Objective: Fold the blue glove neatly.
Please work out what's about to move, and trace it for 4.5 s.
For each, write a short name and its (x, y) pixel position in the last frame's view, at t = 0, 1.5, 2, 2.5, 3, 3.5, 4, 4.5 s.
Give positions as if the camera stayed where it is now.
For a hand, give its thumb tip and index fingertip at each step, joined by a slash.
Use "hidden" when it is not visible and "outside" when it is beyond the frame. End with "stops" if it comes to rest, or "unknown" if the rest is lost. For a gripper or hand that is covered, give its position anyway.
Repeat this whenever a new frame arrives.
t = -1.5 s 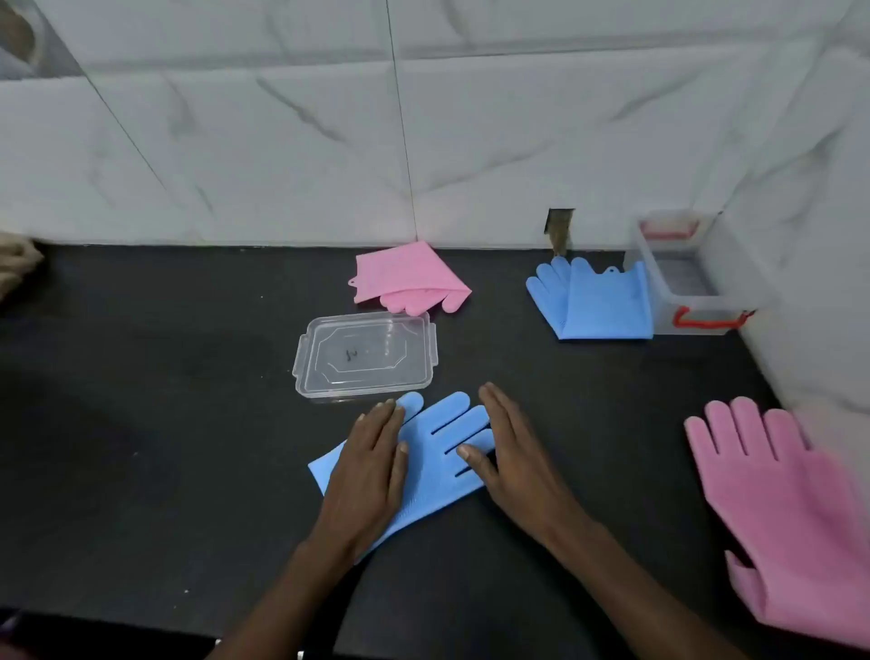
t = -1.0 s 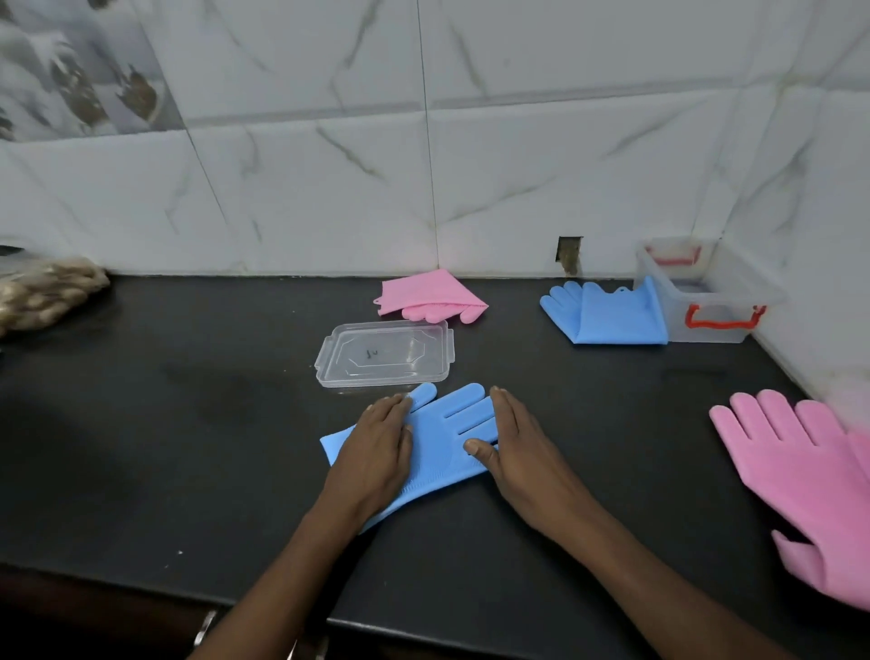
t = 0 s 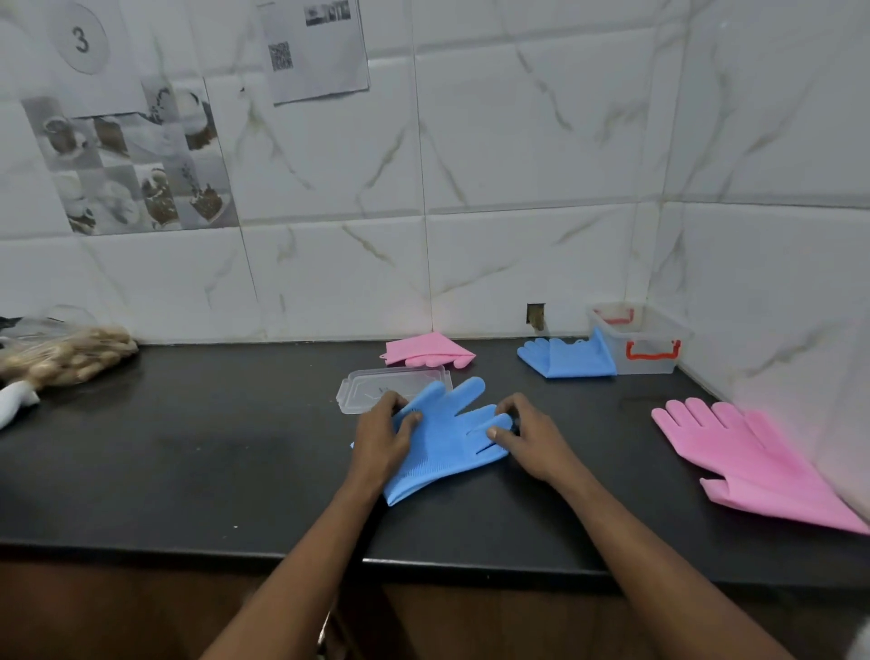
blue silicone glove: (435, 444) (444, 396) (432, 377) (442, 379) (486, 369) (482, 411) (496, 450) (488, 459)
left hand: (417, 415)/(408, 421) (480, 407)/(457, 356) (383, 317)/(409, 308) (398, 307)/(436, 310) (391, 358)/(461, 381) (396, 382)/(425, 365) (413, 406)/(420, 405) (381, 438)/(376, 424)
right hand: (490, 430)/(497, 416) (453, 345)/(462, 345) (490, 377)/(489, 366) (463, 354)/(462, 341) (477, 331)/(438, 320) (517, 409)/(525, 421) (564, 426)/(574, 396) (575, 443)/(595, 407)

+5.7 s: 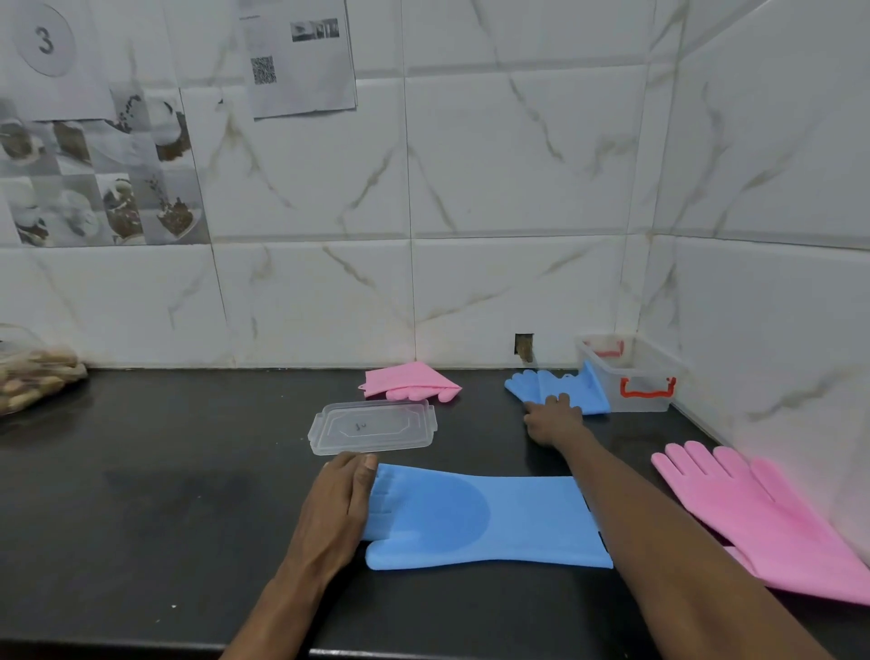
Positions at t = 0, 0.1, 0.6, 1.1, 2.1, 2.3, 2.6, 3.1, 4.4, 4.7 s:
blue silicone glove: (563, 389) (564, 389) (555, 399) (555, 402) (501, 421) (497, 433) (492, 436) (493, 430) (475, 421) (469, 503)
left hand: (367, 456)/(377, 482) (367, 457)/(376, 484) (372, 459)/(374, 486) (404, 474)/(413, 480) (437, 357)/(462, 355) (432, 339)/(457, 338) (449, 327)/(478, 336) (460, 327)/(463, 327) (402, 346)/(428, 332) (382, 433)/(386, 423)
right hand: (535, 417)/(534, 411) (546, 414)/(544, 409) (533, 421)/(545, 420) (563, 394)/(572, 397) (550, 476)/(549, 472) (586, 422)/(573, 415) (509, 362)/(504, 353) (502, 350)/(504, 336) (532, 435)/(521, 420) (553, 449)/(559, 441)

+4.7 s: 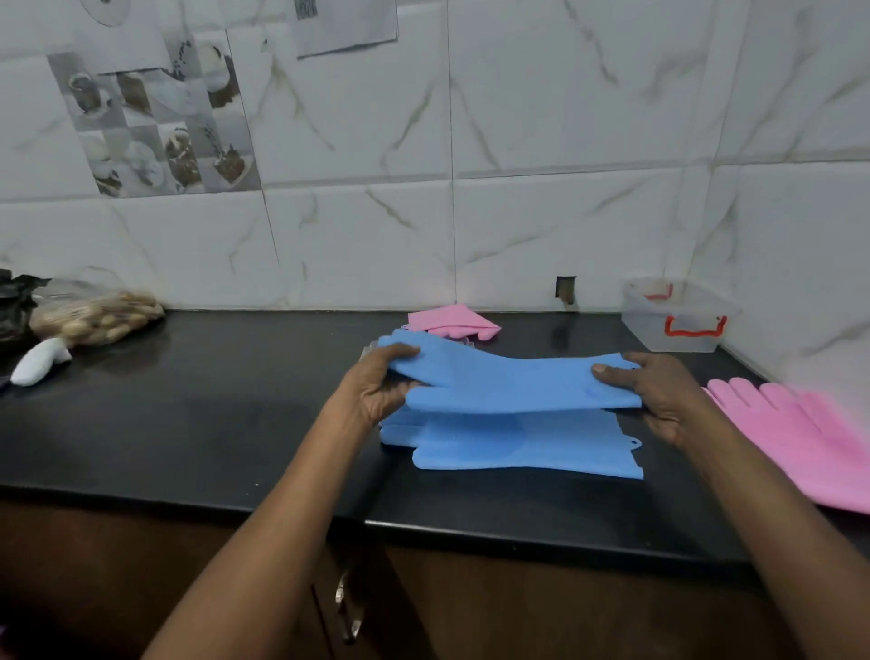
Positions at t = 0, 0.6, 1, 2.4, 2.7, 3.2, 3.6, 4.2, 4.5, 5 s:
blue silicone glove: (510, 442) (510, 442) (510, 442) (488, 452) (526, 441) (496, 449) (492, 450) (485, 456) stops
blue silicone glove: (510, 382) (510, 424) (508, 426) (492, 418) (529, 419) (495, 437) stops
left hand: (427, 354)/(431, 347) (409, 393)/(410, 397) (412, 384)/(414, 389) (556, 437)/(544, 443) (559, 449)/(550, 442) (557, 331)/(560, 379) (519, 395)/(509, 388) (502, 401)/(521, 382) (503, 394)/(515, 376) (511, 396)/(510, 397)
right hand: (590, 371)/(598, 366) (600, 417)/(600, 419) (606, 424)/(621, 422) (617, 394)/(629, 435) (615, 446)/(640, 436) (553, 386)/(551, 364) (549, 454)/(542, 444) (550, 463)/(524, 431) (537, 437)/(542, 405) (522, 453)/(508, 441)

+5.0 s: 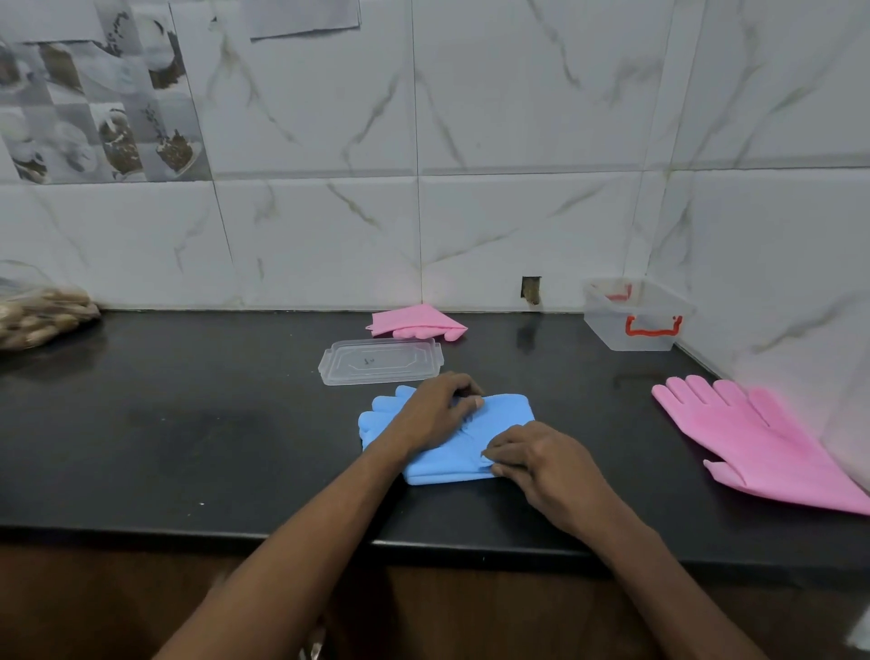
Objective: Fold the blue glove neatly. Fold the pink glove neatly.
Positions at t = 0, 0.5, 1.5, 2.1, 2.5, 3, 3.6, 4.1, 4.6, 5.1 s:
blue silicone glove: (449, 475) (453, 473) (436, 445) (447, 449) (364, 410) (366, 433) (399, 419) (363, 390) stops
blue silicone glove: (459, 442) (471, 439) (441, 416) (442, 417) (369, 376) (373, 416) (397, 412) (374, 375) (364, 380) (364, 380)
pink silicone glove: (757, 444) (757, 444) (757, 444) (757, 444) (757, 444) (757, 444) (757, 444) (757, 444) (776, 434) (718, 378)
left hand: (478, 399)/(476, 400) (484, 415)/(491, 409) (453, 388)/(439, 383) (408, 388)/(394, 363) (376, 350)/(378, 321) (379, 379)/(399, 366) (428, 347)/(433, 340) (406, 411)/(415, 377) (418, 384)/(417, 372) (521, 416)/(528, 418)
right hand: (489, 458)/(476, 446) (507, 431)/(544, 443) (429, 456)/(443, 428) (439, 395)/(457, 405) (377, 376)/(380, 379) (376, 402)/(399, 373) (504, 401)/(502, 389) (531, 411)/(532, 414) (693, 408)/(685, 381) (714, 352)/(706, 362)

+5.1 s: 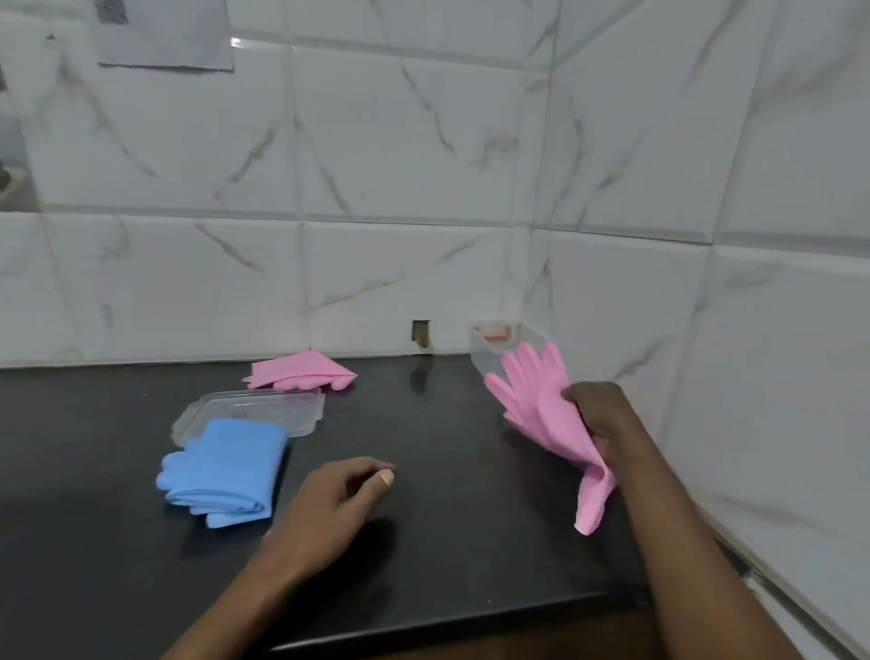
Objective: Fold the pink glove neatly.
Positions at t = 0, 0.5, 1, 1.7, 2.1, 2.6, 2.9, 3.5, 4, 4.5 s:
pink silicone glove: (560, 422) (467, 413) (417, 389) (378, 381) (379, 371) (421, 475) (422, 484) (427, 492) (425, 488) (418, 492)
left hand: (393, 474)/(402, 474) (441, 361)/(442, 354) (367, 339)/(365, 322) (339, 310)/(362, 314) (338, 291)/(377, 299) (321, 417)/(339, 423) (314, 464)/(317, 457) (301, 465)/(301, 444) (355, 484)/(347, 458) (354, 489)/(347, 455)
right hand: (566, 392)/(561, 401) (497, 336)/(473, 334) (433, 331)/(426, 315) (417, 320)/(398, 297) (415, 421)/(410, 392) (494, 437)/(492, 425) (496, 451)/(501, 443) (506, 458)/(509, 450) (503, 442)/(506, 450) (508, 445)/(517, 457)

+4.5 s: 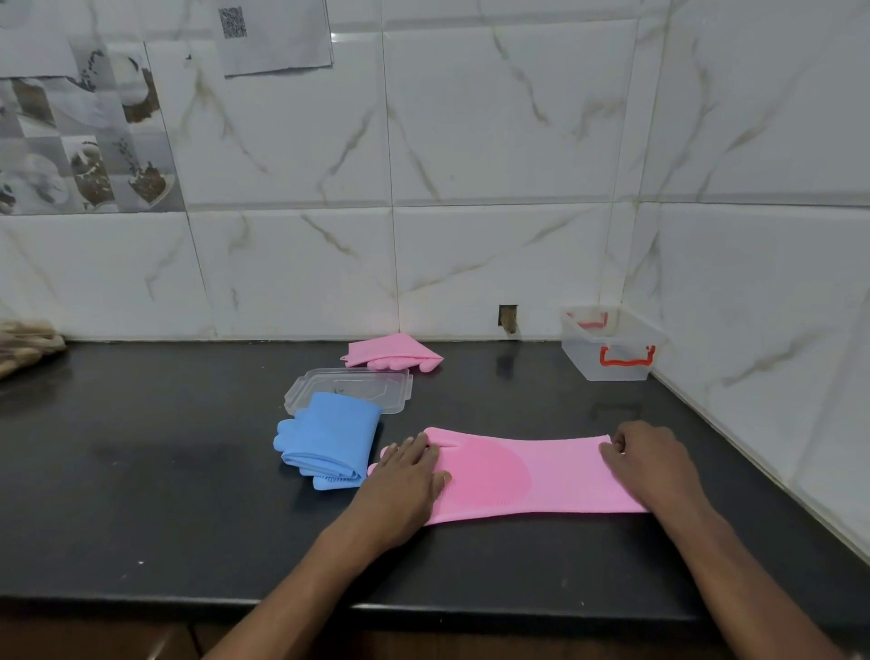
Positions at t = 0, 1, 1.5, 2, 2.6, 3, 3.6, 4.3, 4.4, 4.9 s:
pink silicone glove: (391, 354) (404, 353) (398, 353) (407, 303) (463, 333) (476, 341) (525, 368) (505, 310) (514, 311) (506, 436)
left hand: (445, 470)/(438, 436) (372, 348)/(378, 335) (362, 345)/(363, 344) (410, 249)/(420, 246) (464, 262)/(452, 271) (410, 297)/(410, 296) (463, 243)/(491, 301) (457, 315)/(514, 273) (448, 323)/(499, 274) (430, 408)/(435, 412)
right hand: (608, 441)/(619, 455) (614, 431)/(621, 429) (607, 438)/(615, 442) (612, 436)/(621, 441) (497, 380)/(504, 355) (553, 338)/(546, 333) (517, 282)/(512, 276) (571, 339)/(537, 389) (566, 356)/(517, 397) (575, 413)/(584, 409)

